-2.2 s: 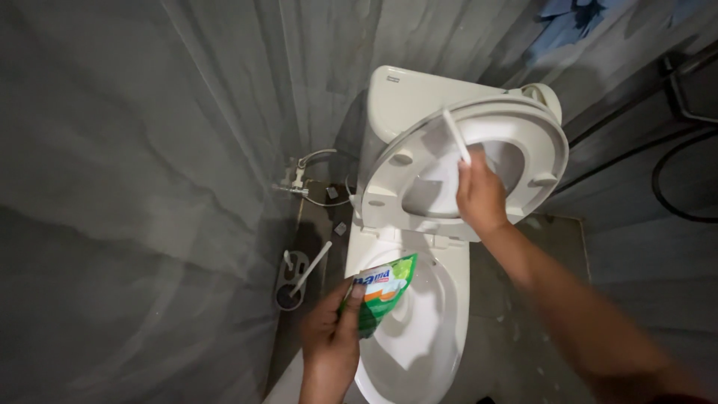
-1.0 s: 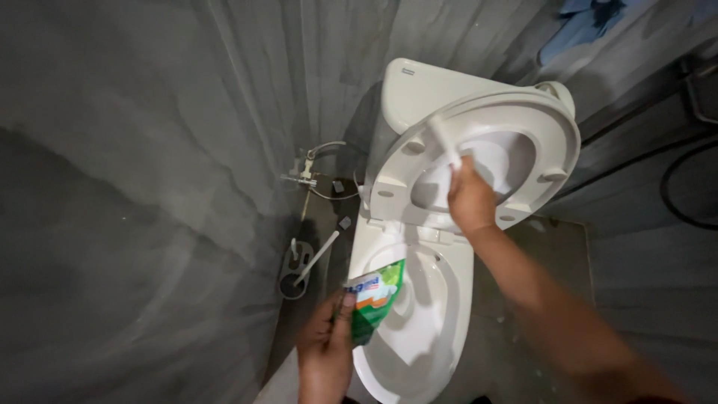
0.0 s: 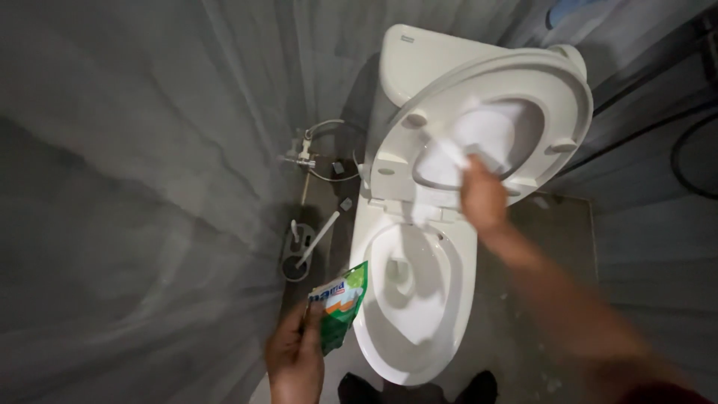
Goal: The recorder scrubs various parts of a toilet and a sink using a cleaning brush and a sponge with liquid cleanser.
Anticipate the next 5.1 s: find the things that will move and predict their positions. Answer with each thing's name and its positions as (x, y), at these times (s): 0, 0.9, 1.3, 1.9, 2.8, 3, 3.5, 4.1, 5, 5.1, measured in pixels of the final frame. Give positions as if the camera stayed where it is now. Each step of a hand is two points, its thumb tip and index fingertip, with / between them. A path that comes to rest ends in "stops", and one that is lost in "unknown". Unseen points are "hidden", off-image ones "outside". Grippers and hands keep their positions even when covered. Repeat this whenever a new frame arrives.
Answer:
small white cleaning brush: (449, 149) (487, 271) (689, 171) outside (684, 64) (684, 64) hidden hidden hidden hidden
green liquid soap pouch: (338, 305) (370, 319) (443, 297) (503, 276) (507, 345) outside outside outside outside outside
green sponge scrubber with white handle: (569, 61) (569, 61) (569, 61) (569, 61) outside hidden hidden hidden hidden hidden
left hand: (316, 309)/(317, 299) (349, 325)/(349, 307) (422, 296)/(417, 281) (486, 270)/(484, 259) (481, 338)/(478, 322) outside outside outside outside outside
right hand: (469, 172)/(474, 160) (491, 296)/(491, 285) (648, 218)/(648, 202) outside outside outside outside outside unknown

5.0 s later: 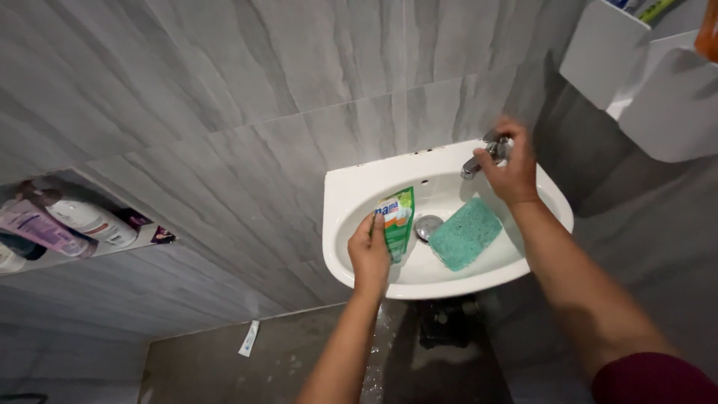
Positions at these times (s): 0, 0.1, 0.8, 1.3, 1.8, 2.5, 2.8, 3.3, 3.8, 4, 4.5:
green liquid soap pouch: (394, 224) (393, 228) (386, 264) (393, 253) (408, 251) (395, 229) (408, 242) (404, 228) (448, 233) (462, 229) (481, 232)
green sponge scrubber with white handle: (464, 233) (464, 233) (464, 233) (464, 233) (475, 279) (468, 261) (463, 247) (461, 231) (441, 252) (426, 267) (433, 244)
chrome faucet lever: (497, 138) (498, 139) (482, 185) (510, 164) stops
left hand: (380, 216)/(387, 211) (379, 219)/(385, 214) (372, 256)/(375, 251) (381, 246)/(383, 239) (397, 237)/(401, 233) (383, 222)/(386, 213) (398, 227)/(404, 221) (392, 218)/(396, 212) (435, 220)/(443, 217) (446, 222)/(439, 207) (457, 228)/(454, 236)
right hand: (480, 145)/(503, 134) (480, 141)/(494, 131) (473, 196)/(477, 178) (507, 209)/(509, 206) (473, 215)/(455, 228) (450, 211)/(455, 202) (455, 204)/(456, 196) (483, 209)/(486, 200) (442, 237)/(437, 228) (449, 233)/(450, 226) (475, 225)/(471, 221)

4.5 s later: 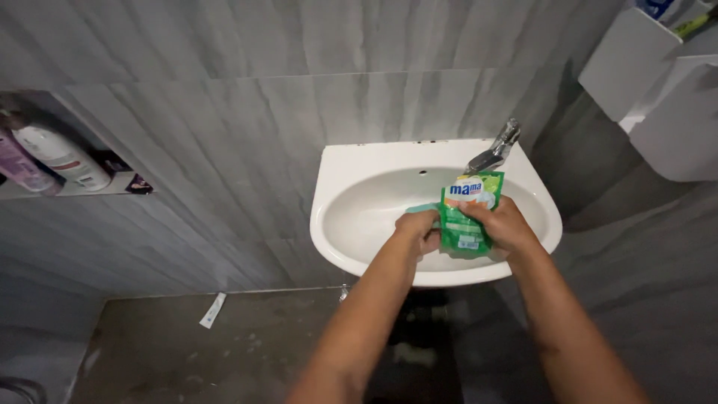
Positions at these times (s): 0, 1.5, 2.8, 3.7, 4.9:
green liquid soap pouch: (468, 213) (456, 210) (460, 207) (344, 126) (333, 147)
green sponge scrubber with white handle: (424, 213) (415, 196) (382, 193) (366, 189) (381, 196)
left hand: (442, 212)/(438, 219) (403, 186)/(402, 170) (361, 197)/(353, 186) (358, 190)/(351, 181) (366, 196)/(358, 190)
right hand: (461, 206)/(458, 202) (442, 206)/(444, 204) (445, 200)/(449, 189) (351, 136)/(355, 126) (339, 152)/(340, 141)

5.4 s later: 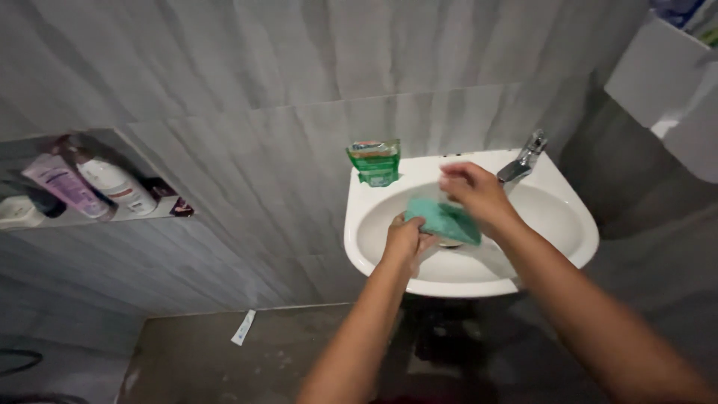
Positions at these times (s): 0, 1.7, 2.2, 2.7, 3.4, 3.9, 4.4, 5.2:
green sponge scrubber with white handle: (443, 221) (337, 236) (245, 379) outside outside outside outside outside
left hand: (421, 218)/(418, 210) (303, 255)/(292, 240) (182, 396)/(203, 387) outside outside outside outside outside

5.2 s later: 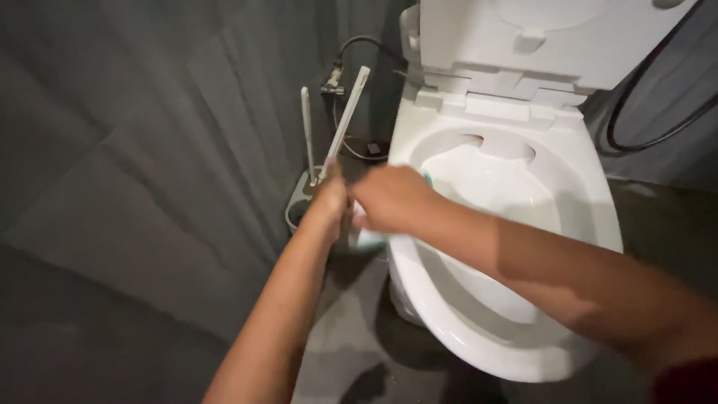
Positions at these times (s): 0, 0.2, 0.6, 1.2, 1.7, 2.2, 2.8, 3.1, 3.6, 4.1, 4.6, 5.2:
green sponge scrubber with white handle: (384, 213) (387, 191) (416, 249) (479, 308) (570, 289) (592, 186) (574, 147) (545, 131) (501, 132) (488, 143) (458, 211) (457, 178)
left hand: (336, 160)/(353, 184) (355, 162)/(373, 184) (361, 147)/(366, 159) (456, 206)/(427, 173) (522, 214)/(490, 168) (583, 183)/(546, 148) (440, 146)/(403, 121) (407, 157)/(374, 147) (420, 160)/(383, 143) (423, 160)/(385, 144) (401, 143)/(377, 134) (395, 143)/(373, 142)
right hand: (368, 215)/(370, 202) (371, 189)/(372, 171) (416, 262)/(413, 231) (507, 331)/(507, 318) (593, 268)/(577, 257) (592, 179)/(612, 157) (554, 149)/(571, 125) (519, 138)/(531, 116) (501, 156)/(491, 142) (469, 158)/(469, 144) (430, 204)/(424, 185) (442, 148)/(456, 145)

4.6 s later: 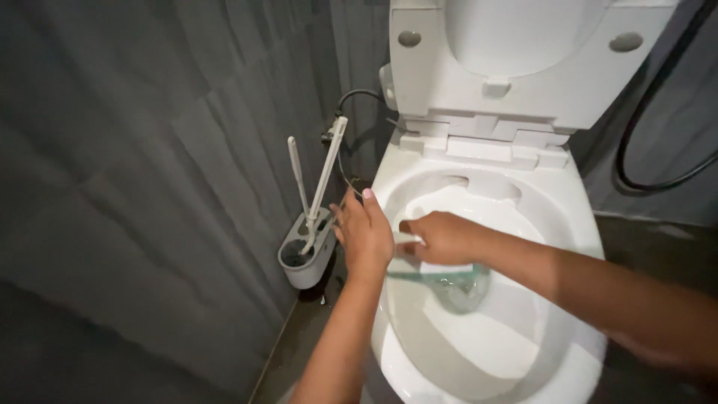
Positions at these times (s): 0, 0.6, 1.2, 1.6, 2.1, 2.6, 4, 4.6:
green sponge scrubber with white handle: (432, 258) (435, 226) (450, 325) (540, 342) (541, 329) (530, 312) (432, 243) (487, 181)
left hand: (368, 192)/(351, 183) (363, 192)/(347, 191) (365, 192)/(348, 191) (384, 199)/(353, 194) (398, 209)/(360, 196) (395, 206)/(357, 193) (390, 202)/(359, 192) (400, 216)/(370, 194)
right hand: (403, 250)/(401, 231) (418, 197)/(434, 194) (429, 325)/(418, 290) (500, 329)/(497, 305) (490, 358)/(517, 321) (490, 334)/(483, 311) (413, 212)/(426, 207) (464, 161)/(483, 151)

